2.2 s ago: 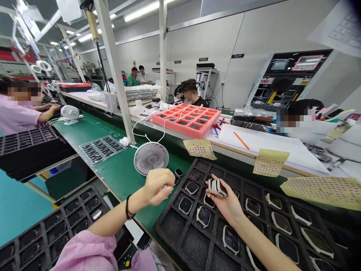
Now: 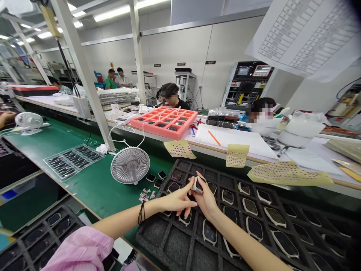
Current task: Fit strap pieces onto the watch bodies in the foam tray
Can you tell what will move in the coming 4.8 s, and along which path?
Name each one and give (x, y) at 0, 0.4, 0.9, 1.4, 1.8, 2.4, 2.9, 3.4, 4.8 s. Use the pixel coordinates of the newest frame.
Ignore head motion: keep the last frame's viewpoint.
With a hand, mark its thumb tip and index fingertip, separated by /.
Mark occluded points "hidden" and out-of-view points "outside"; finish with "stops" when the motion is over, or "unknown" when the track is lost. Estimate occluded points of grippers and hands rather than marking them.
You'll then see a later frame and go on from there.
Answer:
stack of cream watch bodies: (197, 185) (195, 187) (194, 186) (196, 184) (208, 180) (209, 180) (211, 179) (211, 179) (220, 190)
left hand: (200, 206)/(192, 179) (163, 176)/(168, 176) (158, 192)/(155, 191) (186, 173)/(186, 174) (207, 171)/(208, 168) (207, 175)/(207, 170) (207, 178)/(207, 170) (209, 186)/(210, 170) (222, 202)/(229, 184)
right hand: (199, 177)/(197, 171) (196, 178)/(194, 172) (195, 178)/(193, 171) (199, 176)/(198, 168) (210, 175)/(213, 168) (210, 176)/(214, 167) (212, 176)/(216, 168) (215, 172)/(217, 165) (219, 189)/(216, 184)

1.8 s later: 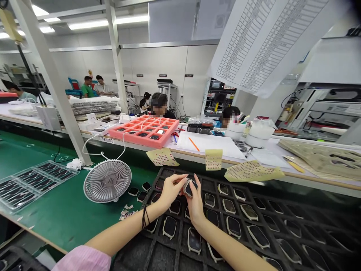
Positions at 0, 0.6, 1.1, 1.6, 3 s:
stack of cream watch bodies: (190, 187) (191, 188) (193, 186) (193, 186) (201, 197)
left hand: (188, 179)/(189, 176) (188, 183)/(189, 178) (188, 186)/(189, 177) (191, 193)/(192, 177) (204, 208)/(209, 189)
right hand: (191, 182)/(195, 174) (192, 183)/(196, 174) (194, 183)/(197, 174) (196, 179)/(198, 171) (200, 195)/(197, 191)

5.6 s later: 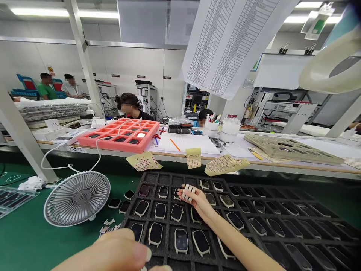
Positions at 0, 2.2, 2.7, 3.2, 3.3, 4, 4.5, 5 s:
stack of cream watch bodies: (188, 193) hidden hidden (189, 194) (188, 195) (183, 186) (183, 181) hidden
cream watch body with black screen: hidden hidden hidden hidden (132, 198) (151, 180) (153, 177) (153, 177)

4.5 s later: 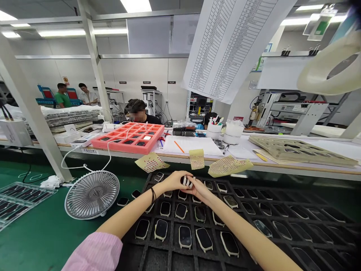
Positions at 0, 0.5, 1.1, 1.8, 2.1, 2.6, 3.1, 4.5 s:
left hand: (189, 188)/(193, 177) (179, 185)/(182, 173) (174, 180)/(181, 174) (167, 179)/(170, 176) (204, 188)/(207, 188) (209, 189)/(214, 181) (192, 170)/(196, 173) (195, 173)/(199, 176)
right hand: (186, 175)/(183, 178) (188, 178)/(188, 175) (178, 192)/(173, 183) (170, 227)/(160, 210) (170, 227)/(161, 213) (172, 227)/(164, 214) (201, 180)/(198, 172) (201, 181)/(196, 173)

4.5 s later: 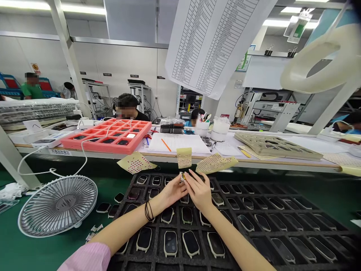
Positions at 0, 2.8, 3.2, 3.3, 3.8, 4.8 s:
stack of cream watch bodies: (183, 178) (204, 196) (202, 188) (195, 182) (183, 190) (151, 209)
left hand: (182, 173)/(185, 177) (202, 201)/(207, 198) (201, 193)/(203, 184) (196, 189)/(198, 179) (150, 217)/(164, 203) (96, 243)/(102, 238)

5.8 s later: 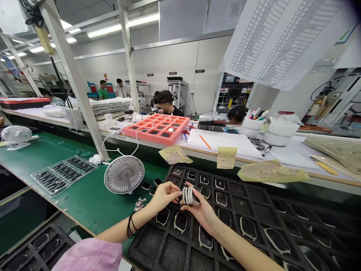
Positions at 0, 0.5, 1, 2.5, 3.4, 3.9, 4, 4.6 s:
stack of cream watch bodies: (190, 196) (192, 195) (193, 199) (189, 204) (197, 196) (195, 196) (197, 193) (199, 193)
left hand: (184, 193)/(179, 192) (186, 191)/(182, 193) (185, 196)/(193, 192) (148, 206)/(153, 203) (192, 191)/(191, 189) (193, 184)/(194, 182) (193, 184)/(195, 181) (195, 189)/(192, 186)
right hand: (194, 188)/(187, 181) (195, 188)/(188, 179) (196, 191)/(184, 182) (190, 193)/(182, 186) (198, 186)/(193, 180) (198, 185)/(193, 182) (199, 184)/(195, 181) (201, 183)/(197, 179)

